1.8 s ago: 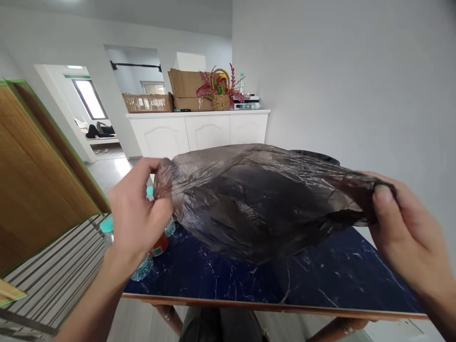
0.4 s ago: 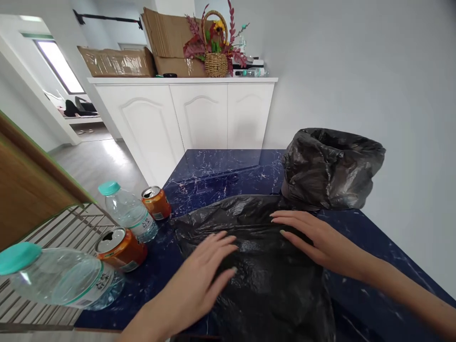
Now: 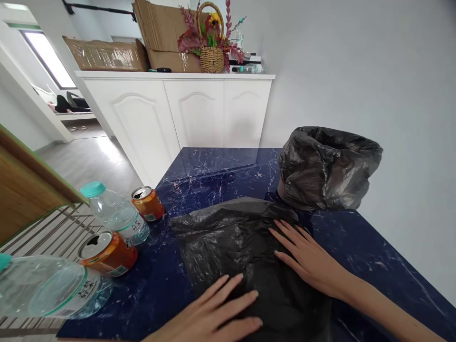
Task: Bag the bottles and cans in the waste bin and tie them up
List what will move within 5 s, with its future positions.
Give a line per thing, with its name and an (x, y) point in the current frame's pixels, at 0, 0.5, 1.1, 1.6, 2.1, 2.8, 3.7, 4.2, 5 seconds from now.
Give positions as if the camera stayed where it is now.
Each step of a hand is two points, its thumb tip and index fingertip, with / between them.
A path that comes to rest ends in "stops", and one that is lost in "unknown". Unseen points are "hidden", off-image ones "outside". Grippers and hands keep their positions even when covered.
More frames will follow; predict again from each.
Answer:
black plastic trash bag: (253, 266) (242, 267) (256, 245) (247, 238) (256, 244) (215, 276) (216, 258) (225, 276) (212, 287)
left hand: outside/(264, 324) (200, 286)/(206, 291) (243, 266)/(261, 231) (247, 245)/(250, 223) (206, 241)/(214, 218) outside/(242, 327) (218, 290)/(227, 286) (206, 278)/(220, 257) (203, 295)/(216, 264)
right hand: (276, 258)/(268, 230) (306, 279)/(290, 245) (274, 268)/(257, 239) (258, 248)/(251, 226) (299, 255)/(297, 228) (225, 232)/(221, 217) (253, 303)/(235, 259) (248, 251)/(241, 241) (228, 264)/(223, 245)

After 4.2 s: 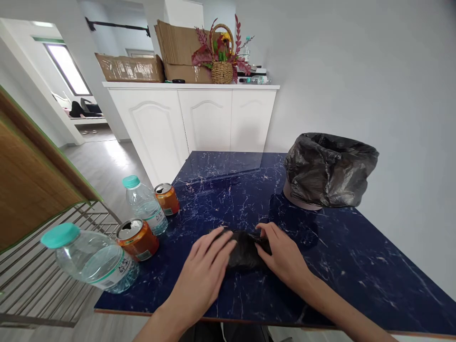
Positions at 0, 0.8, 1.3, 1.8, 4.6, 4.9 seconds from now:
black plastic trash bag: (244, 251) (234, 258) (251, 260) (340, 236) (345, 242) (345, 242)
left hand: (224, 258)/(236, 240) (221, 274)/(232, 249) (204, 263)/(210, 251) (205, 265)/(208, 253) (198, 249)/(200, 256) (199, 257)/(202, 262)
right hand: (259, 239)/(252, 231) (242, 250)/(236, 235) (270, 259)/(270, 248) (356, 229)/(360, 215) unknown

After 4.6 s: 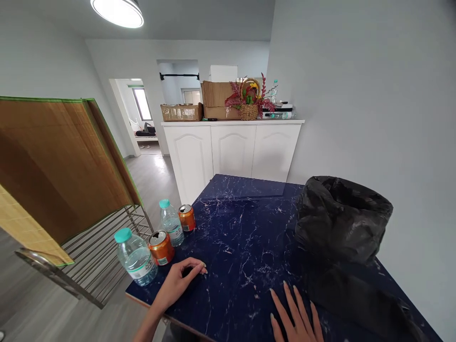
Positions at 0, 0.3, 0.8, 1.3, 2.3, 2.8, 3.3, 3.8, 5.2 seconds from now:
small waste bin with black liner: (341, 222) (341, 222) (341, 222) (341, 222) (329, 225) (263, 238) (253, 251) (252, 244) (252, 244)
clear plastic bottle with teal cap: (137, 258) (137, 258) (137, 258) (137, 258) (137, 258) (137, 258) (137, 258) (137, 258) (241, 203)
left hand: (204, 265)/(205, 272) (203, 272)/(206, 277) (204, 280)/(207, 284) (203, 289)/(206, 293) (201, 291)/(204, 293) (202, 291)/(205, 293) (202, 289)/(206, 290) (182, 304)/(186, 305) (245, 214)/(241, 200)

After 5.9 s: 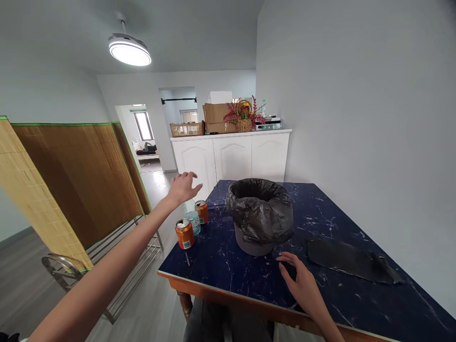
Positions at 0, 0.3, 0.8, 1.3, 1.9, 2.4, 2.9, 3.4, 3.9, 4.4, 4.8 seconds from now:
clear plastic bottle with teal cap: (193, 219) (193, 216) (226, 161) (261, 195) (259, 200) (259, 200) hidden hidden hidden hidden hidden
orange drink can: (202, 212) (202, 212) (202, 212) (202, 212) (203, 214) (234, 170) (263, 200) stops
orange drink can: (185, 235) (185, 235) (185, 235) (185, 235) (185, 235) (185, 235) (185, 235) (191, 224) (250, 185) (243, 196) (243, 196)
left hand: (202, 184)/(198, 179) (197, 198)/(193, 195) (225, 150)/(222, 140) (267, 192)/(270, 188) (210, 204)/(207, 198) (230, 175)/(222, 162) (212, 192)/(209, 186) (200, 217)/(194, 209) (264, 180)/(256, 171) (209, 200)/(211, 194) (210, 245)/(208, 234)

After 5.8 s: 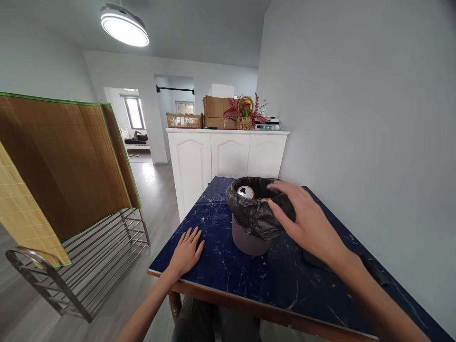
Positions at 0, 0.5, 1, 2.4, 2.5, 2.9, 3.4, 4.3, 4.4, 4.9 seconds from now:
small waste bin with black liner: (255, 217) (256, 216) (255, 215) (315, 205) stops
right hand: (273, 207)/(270, 189) (266, 222)/(290, 186) (265, 210)/(265, 207) (315, 198)/(314, 188) (305, 216)/(302, 207) (281, 260)/(278, 262) stops

